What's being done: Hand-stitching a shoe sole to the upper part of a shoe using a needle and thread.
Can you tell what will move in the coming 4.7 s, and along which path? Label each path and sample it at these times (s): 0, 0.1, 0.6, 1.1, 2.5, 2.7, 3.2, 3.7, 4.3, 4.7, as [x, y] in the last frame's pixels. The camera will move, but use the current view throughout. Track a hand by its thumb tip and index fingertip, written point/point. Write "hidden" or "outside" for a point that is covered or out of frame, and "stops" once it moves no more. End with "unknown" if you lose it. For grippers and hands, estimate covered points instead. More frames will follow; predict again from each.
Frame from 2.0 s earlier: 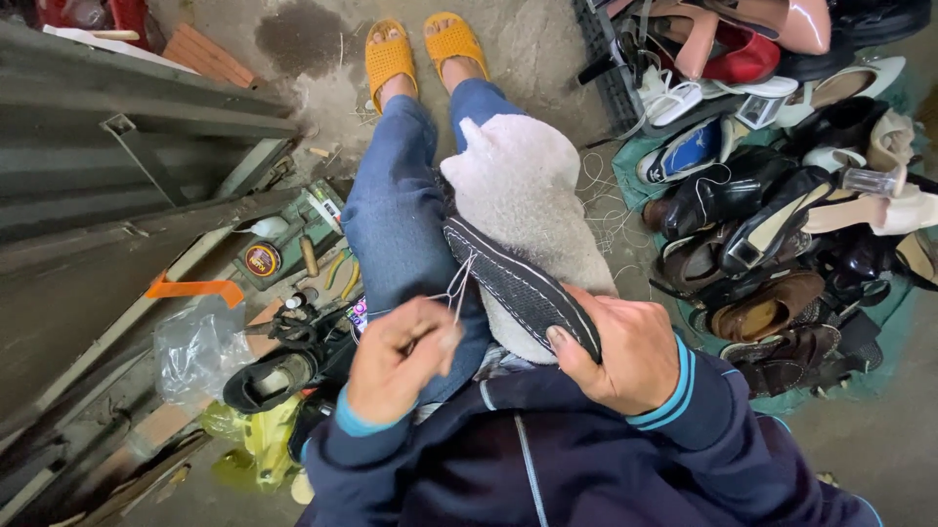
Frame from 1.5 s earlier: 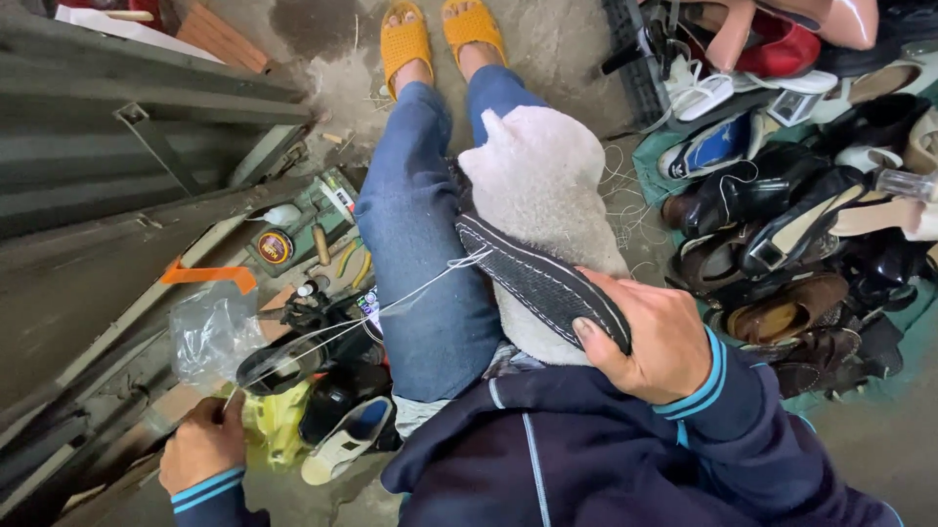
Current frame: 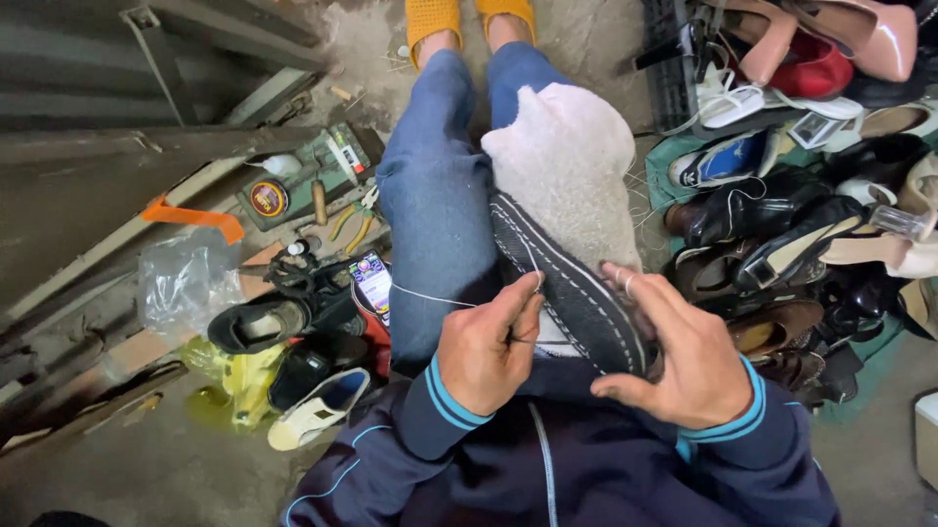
black shoe sole with white stitching: [569, 288] [574, 291] [571, 289] [628, 264] [617, 281] [609, 285] [507, 291] [507, 291] [504, 288] [500, 290]
stitching awl: [513, 331] [522, 336] [531, 328] [473, 274] [523, 263] [517, 257] [465, 248] [451, 251] [450, 257] [367, 305]
white thread: [454, 300] [452, 303] [442, 300] [514, 241] [514, 246] [604, 294] [544, 239] [521, 240] [512, 251] [434, 275]
left hand: [535, 308]/[537, 277] [537, 306]/[539, 277] [542, 298]/[544, 273] [483, 278]/[490, 248] [516, 269]/[559, 234] [513, 262]/[549, 236] [459, 255]/[471, 240] [465, 246]/[468, 246] [474, 269]/[444, 262] [409, 304]/[363, 322]
right hand: [590, 389]/[610, 273] [583, 375]/[610, 276] [580, 359]/[602, 298] [690, 307]/[684, 272] [639, 340]/[650, 268] [611, 349]/[624, 275] [689, 221]/[722, 208] [556, 295]/[551, 300] [536, 262]/[514, 212] [554, 296]/[533, 284]

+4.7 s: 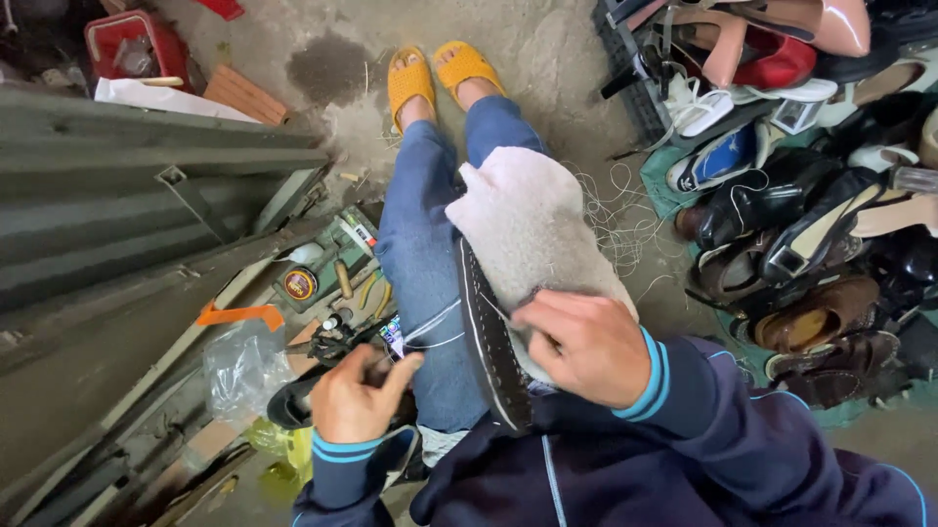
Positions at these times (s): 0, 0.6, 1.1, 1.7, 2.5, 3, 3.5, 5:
black shoe sole with white stitching: [490, 334] [506, 326] [538, 305] [546, 290] [561, 285] [539, 294] [520, 315] [560, 283]
stitching awl: [381, 366] [442, 355] [469, 312] [446, 341] [268, 444] [461, 327] [476, 353] [490, 315]
white thread: [435, 328] [465, 309] [483, 278] [489, 278] [394, 340] [486, 281] [598, 277] [519, 274]
left hand: [418, 358]/[380, 382] [468, 336]/[454, 363] [482, 283]/[480, 284] [485, 322]/[477, 312] [281, 428]/[280, 442] [475, 310]/[460, 278] [488, 324]/[484, 300] [495, 325]/[502, 289]
right hand: [541, 330]/[520, 323] [516, 390]/[519, 303] [574, 348]/[587, 346] [597, 321]/[606, 324] [618, 305]/[630, 315] [583, 331]/[589, 319] [700, 295]/[703, 297] [625, 292]/[612, 287]

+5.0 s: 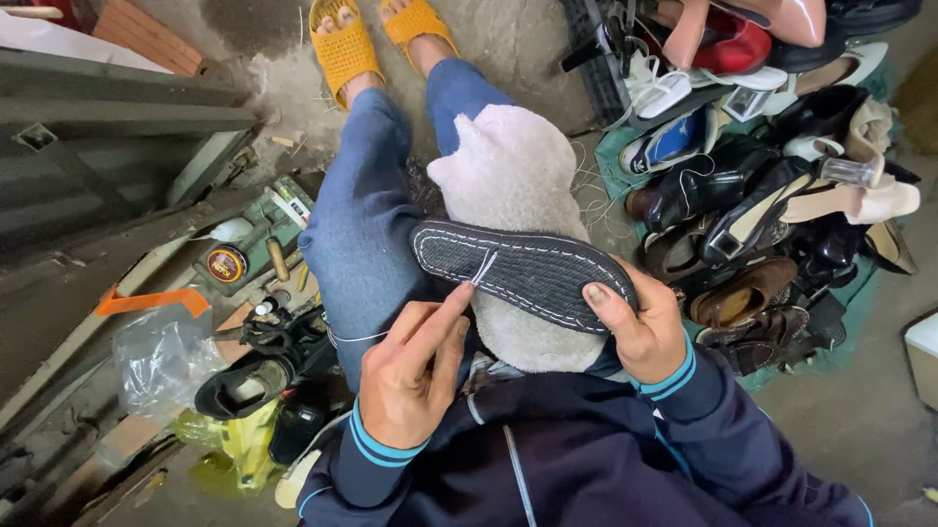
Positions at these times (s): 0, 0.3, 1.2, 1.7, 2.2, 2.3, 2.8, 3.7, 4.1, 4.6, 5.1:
black shoe sole with white stitching: [525, 275] [524, 275] [473, 333] [459, 323] [462, 324] [460, 319] [463, 314] [462, 324] [472, 327] [473, 299] [483, 273]
stitching awl: [451, 315] [454, 313] [396, 323] [415, 307] [416, 311] [417, 312] [414, 304] [404, 311] [404, 316] [399, 333] [376, 348]
white thread: [482, 268] [484, 267] [500, 306] [461, 284] [465, 276] [460, 272] [470, 275] [503, 329] [411, 296] [434, 296] [437, 304]
left hand: [458, 325]/[466, 287] [457, 321]/[467, 281] [416, 323]/[424, 300] [424, 305]/[426, 293] [428, 303]/[429, 302] [429, 302]/[431, 301] [428, 296]/[427, 293] [421, 309]/[431, 290] [438, 299]/[425, 330] [437, 313]/[432, 306] unknown
right hand: [592, 286]/[577, 279] [588, 289]/[577, 288] [549, 355]/[545, 338] [482, 301]/[477, 282] [492, 285]/[474, 269] [479, 278]/[463, 252] [490, 291]/[462, 241] [553, 358]/[549, 375] [461, 375]/[465, 283] [495, 319]/[487, 270] [502, 299]/[496, 244]

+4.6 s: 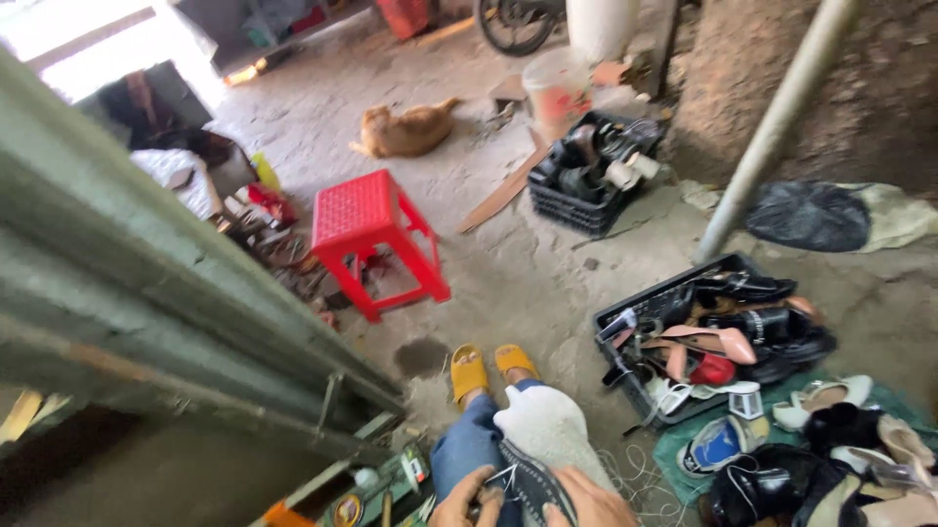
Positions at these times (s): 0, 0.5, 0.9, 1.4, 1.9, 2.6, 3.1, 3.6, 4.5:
black shoe sole with white stitching: [531, 486] [540, 479] [561, 479] [556, 459] [544, 462] [539, 469] stops
stitching awl: [478, 504] [462, 506] [448, 507] [463, 507] [508, 503] [502, 498] [489, 495] [486, 491] outside
white thread: [504, 477] [505, 479] [506, 481] [518, 471] [481, 479] [513, 468] [512, 468] [507, 466] outside
right hand: [543, 495]/[542, 472] [552, 494]/[551, 465] [589, 482]/[575, 464] [581, 471]/[569, 455] [564, 484]/[558, 459] [559, 491]/[553, 466] [552, 488]/[546, 467] [555, 485]/[552, 466] [557, 490]/[558, 471]

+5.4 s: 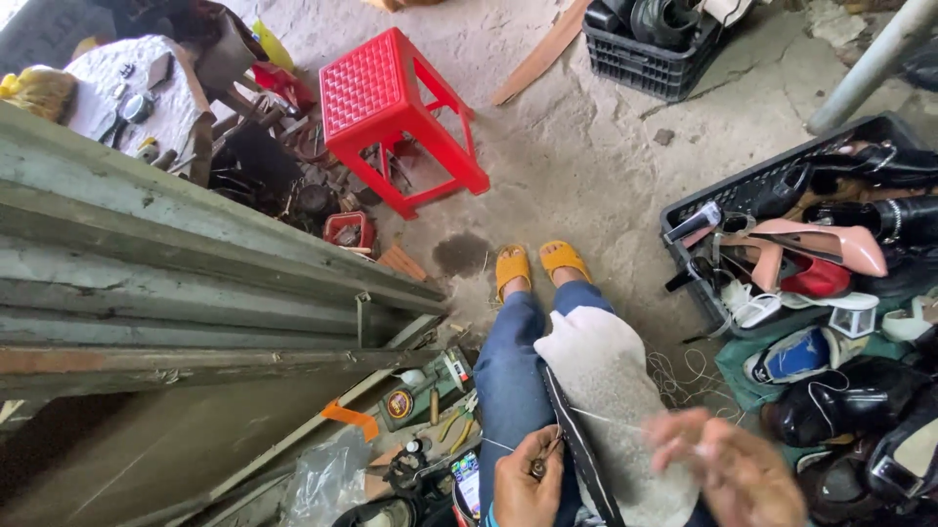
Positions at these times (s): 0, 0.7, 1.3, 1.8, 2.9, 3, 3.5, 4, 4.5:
black shoe sole with white stitching: [579, 446] [587, 429] [629, 413] [638, 410] [627, 414] [616, 417] [599, 423] [579, 425] [588, 428]
stitching awl: [541, 463] [557, 448] [527, 417] [595, 411] [592, 404] [591, 401] [570, 420] [550, 424] [566, 429]
white thread: [608, 422] [501, 443] [567, 401] [555, 399] [476, 428] [475, 430] [636, 386] [612, 430] [648, 407]
left hand: [557, 448]/[560, 434] [570, 436]/[578, 426] [538, 423]/[538, 391] [591, 432]/[602, 402] [591, 408]/[607, 393] [584, 412]/[595, 398] [581, 423]/[581, 418] [561, 421]/[564, 421] [577, 429]/[577, 430]
right hand: [695, 457]/[691, 443] [618, 471]/[622, 468] [673, 429]/[663, 405] [688, 432]/[674, 420] [641, 462]/[631, 420] [628, 468]/[621, 420] [710, 392]/[728, 359] [630, 441]/[617, 443] [623, 437]/[602, 418]

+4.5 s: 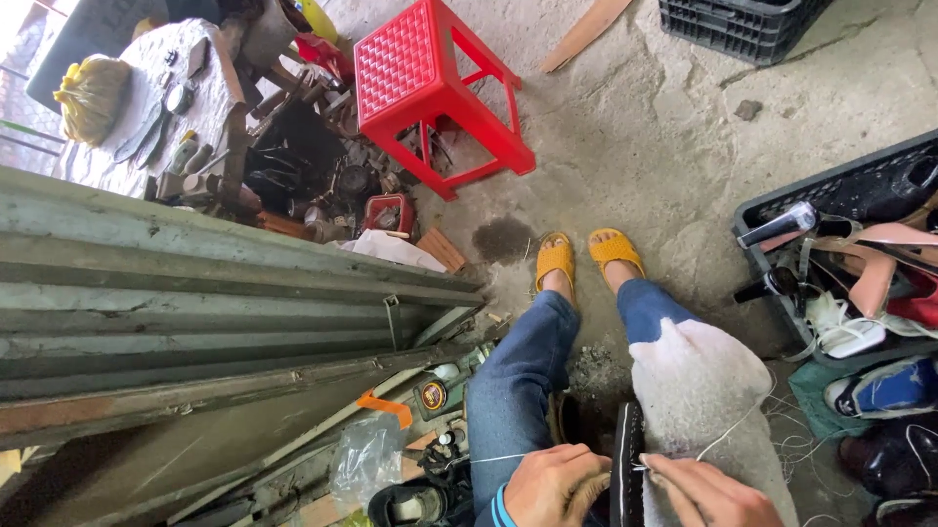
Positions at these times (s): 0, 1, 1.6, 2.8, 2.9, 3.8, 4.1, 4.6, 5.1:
black shoe sole with white stitching: [627, 468] [586, 473] [615, 492] [631, 485] [630, 485] [639, 479] [639, 478] [633, 474] [625, 483]
stitching awl: [601, 470] [535, 464] [560, 489] [564, 484] [571, 483] [576, 471] outside [402, 488] [561, 521]
white thread: [703, 451] [600, 456] [649, 500] [533, 460] [535, 460] [515, 460] [592, 474] [545, 478] [591, 470]
left hand: [613, 475]/[615, 471] [560, 473]/[515, 484] [605, 523]/[568, 488] [591, 468]/[585, 455] [593, 464]/[590, 456] [599, 460]/[598, 457] outside [420, 494]/[410, 477] [585, 500]/[591, 480]
right hand: [669, 481]/[646, 457] [617, 478]/[605, 438] outside outside/[655, 492] outside/[651, 493] [665, 519]/[668, 490] [666, 516]/[670, 488] [655, 517]/[664, 488] outside

